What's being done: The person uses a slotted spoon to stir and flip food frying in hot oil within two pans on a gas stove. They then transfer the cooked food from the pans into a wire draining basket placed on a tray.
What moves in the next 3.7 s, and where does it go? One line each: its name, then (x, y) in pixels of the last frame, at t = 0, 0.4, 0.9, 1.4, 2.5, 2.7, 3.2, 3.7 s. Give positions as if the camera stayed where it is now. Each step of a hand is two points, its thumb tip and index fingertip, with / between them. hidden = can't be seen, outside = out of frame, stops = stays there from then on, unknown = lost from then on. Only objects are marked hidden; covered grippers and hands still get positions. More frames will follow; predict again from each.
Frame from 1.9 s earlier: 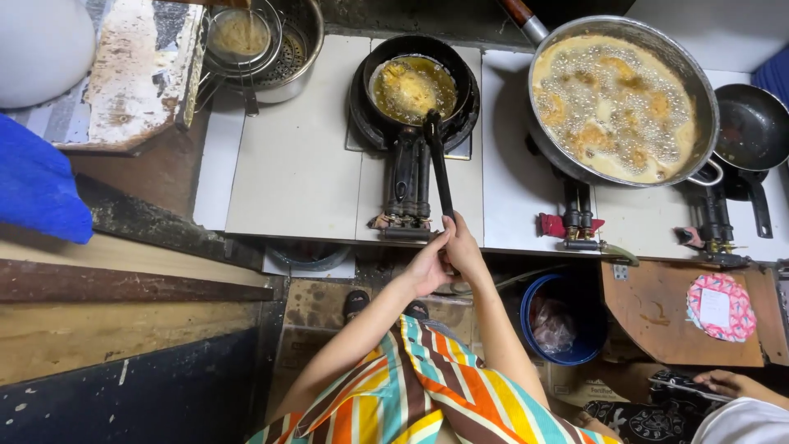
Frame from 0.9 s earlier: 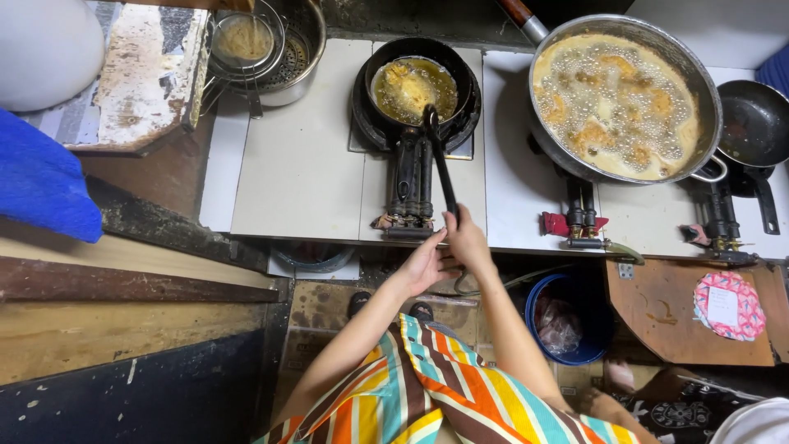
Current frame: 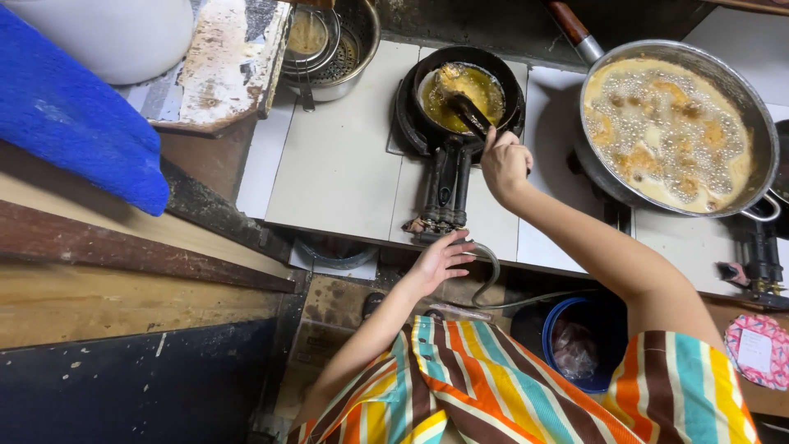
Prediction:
black tongs: (478, 122) (495, 104) (524, 104) (530, 92) (473, 178) (475, 174) (482, 183) (462, 173)
left hand: (456, 231)/(469, 232) (449, 229)/(463, 228) (452, 228)/(464, 227) (448, 227)/(458, 226) (324, 404)/(309, 409) (371, 277)/(369, 287) (439, 202)/(443, 206) (457, 250)/(466, 264)
right hand: (495, 153)/(495, 131) (534, 132)/(527, 114) (549, 129)/(553, 110) (549, 119)/(561, 105) (482, 197)/(468, 201) (481, 198)/(468, 206) (486, 205)/(472, 214) (464, 195)/(448, 200)

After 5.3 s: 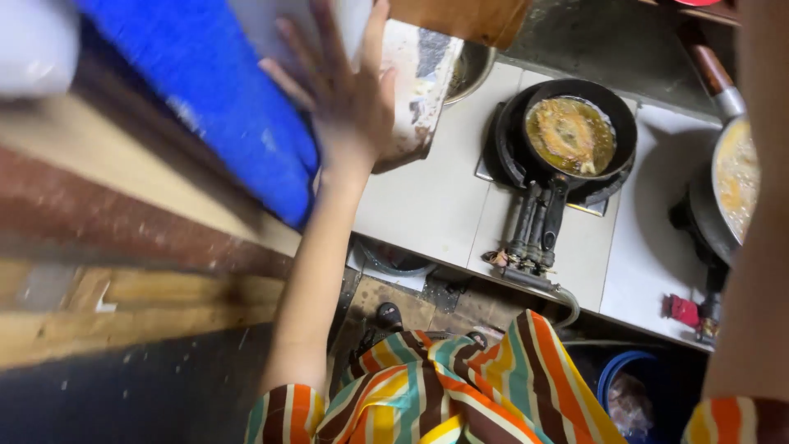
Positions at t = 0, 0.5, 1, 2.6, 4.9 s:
left hand: (396, 64)/(377, 5) (389, 73)/(371, 24) (382, 75)/(367, 32) unknown

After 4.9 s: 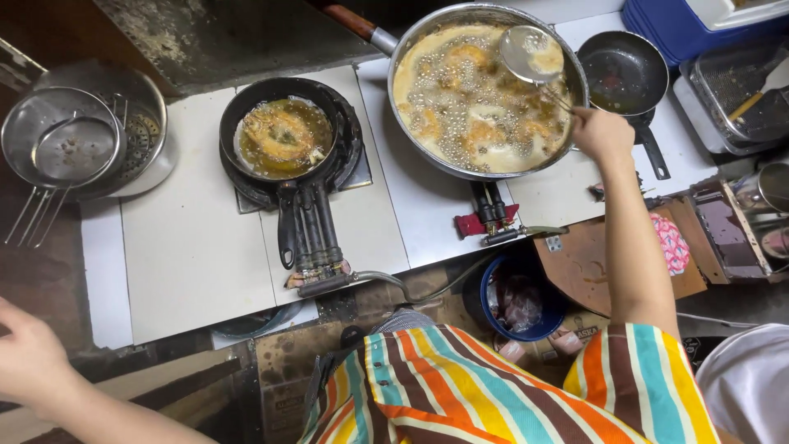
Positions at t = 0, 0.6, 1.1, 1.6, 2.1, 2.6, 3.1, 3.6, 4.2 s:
round wire mesh skimmer: (531, 54) (546, 67) (558, 77) (538, 68) (501, 50) (491, 74) (468, 60) (453, 75) (454, 66)

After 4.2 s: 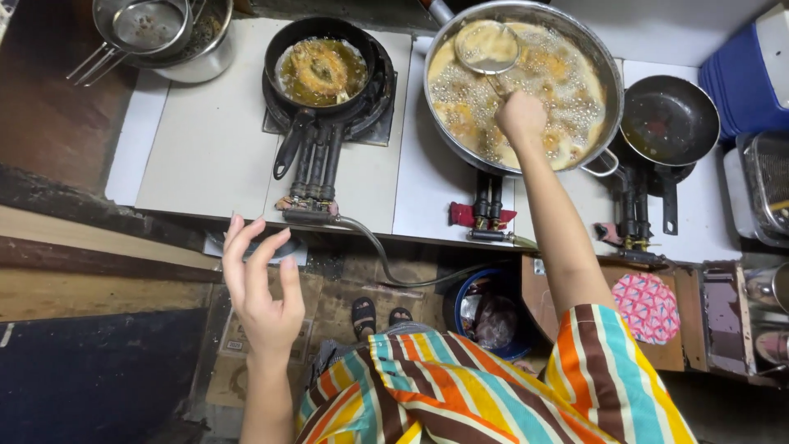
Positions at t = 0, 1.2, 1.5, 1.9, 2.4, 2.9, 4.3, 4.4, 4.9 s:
round wire mesh skimmer: (487, 47) (465, 65) (489, 70) (469, 61) (469, 95) (463, 100) (485, 118) (475, 121) (548, 129)
left hand: (288, 254)/(287, 234) (301, 245)/(308, 225) (303, 247)/(307, 226) (285, 249)/(287, 230) (314, 238)/(319, 219) (318, 249)/(323, 232) (311, 270)/(319, 251) (314, 269)/(322, 250) (323, 268)/(333, 249)
right hand: (502, 105)/(506, 106) (493, 132)/(486, 129) (516, 116)/(514, 125) (473, 130)/(476, 130) (517, 162)/(521, 157) (492, 166)/(489, 163) (574, 167)/(572, 152) (563, 174)/(561, 163) (664, 179)/(658, 165)

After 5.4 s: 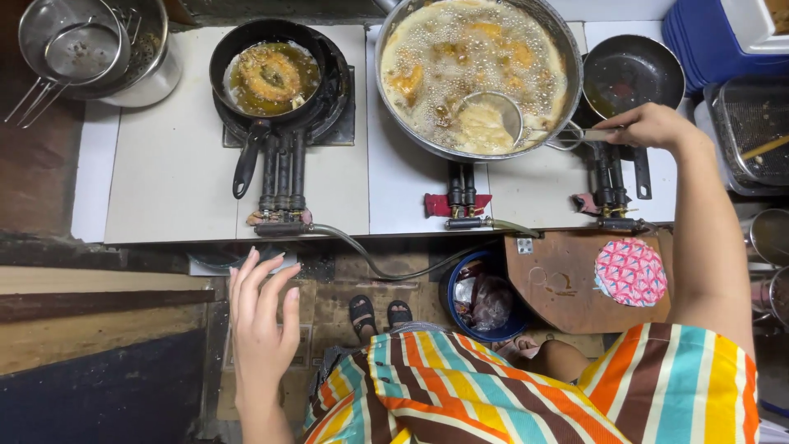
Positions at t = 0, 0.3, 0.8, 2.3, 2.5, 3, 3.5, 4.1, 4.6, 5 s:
round wire mesh skimmer: (487, 123) (461, 119) (542, 83) (527, 98) (500, 111) (516, 100) (524, 73) (522, 64) (509, 29) (478, 27)
left hand: (289, 291)/(296, 271) (287, 288)/(294, 268) (300, 282)/(308, 264) (267, 273)/(279, 256) (278, 265)/(290, 249) (255, 265)/(269, 249) (287, 241)/(299, 227) (335, 233)/(346, 220) (326, 232)/(336, 218) (334, 235)/(344, 219)
right hand: (613, 138)/(597, 128) (581, 155)/(569, 145) (649, 125)/(651, 117) (515, 181)/(513, 177) (477, 194)/(480, 201) (505, 187)/(494, 168) (544, 142)/(537, 135) (551, 114)/(551, 121) (555, 97)/(551, 92) (529, 50)/(543, 52)

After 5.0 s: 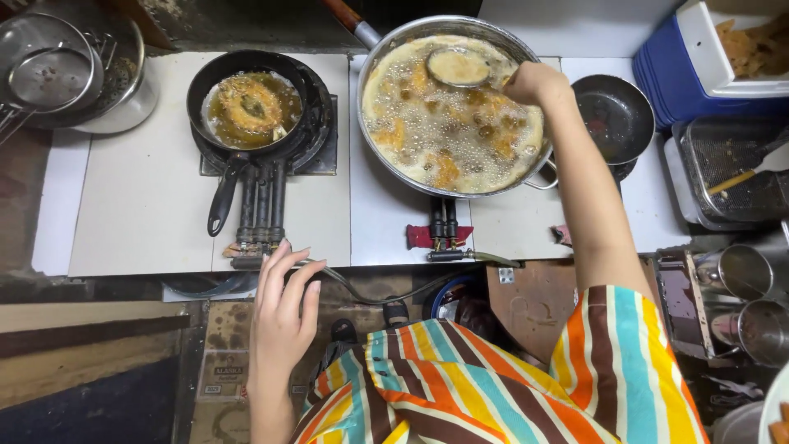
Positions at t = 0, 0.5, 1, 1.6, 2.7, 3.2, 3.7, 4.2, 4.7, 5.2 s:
round wire mesh skimmer: (459, 67) (447, 52) (421, 85) (404, 79) (331, 68) hidden hidden hidden hidden hidden
dark blue door: (92, 405) (92, 405) (92, 405) (92, 405) (92, 405) (92, 405) outside outside outside hidden
left hand: (311, 284)/(322, 265) (293, 303)/(302, 282) (318, 304)/(329, 285) (226, 348)/(234, 327) unknown
right hand: (507, 89)/(520, 93) (495, 111)/(489, 108) (482, 114)/(480, 129) (444, 149)/(444, 145) (367, 164)/(366, 155) (116, 128)/(123, 122) outside/(26, 295) outside outside outside

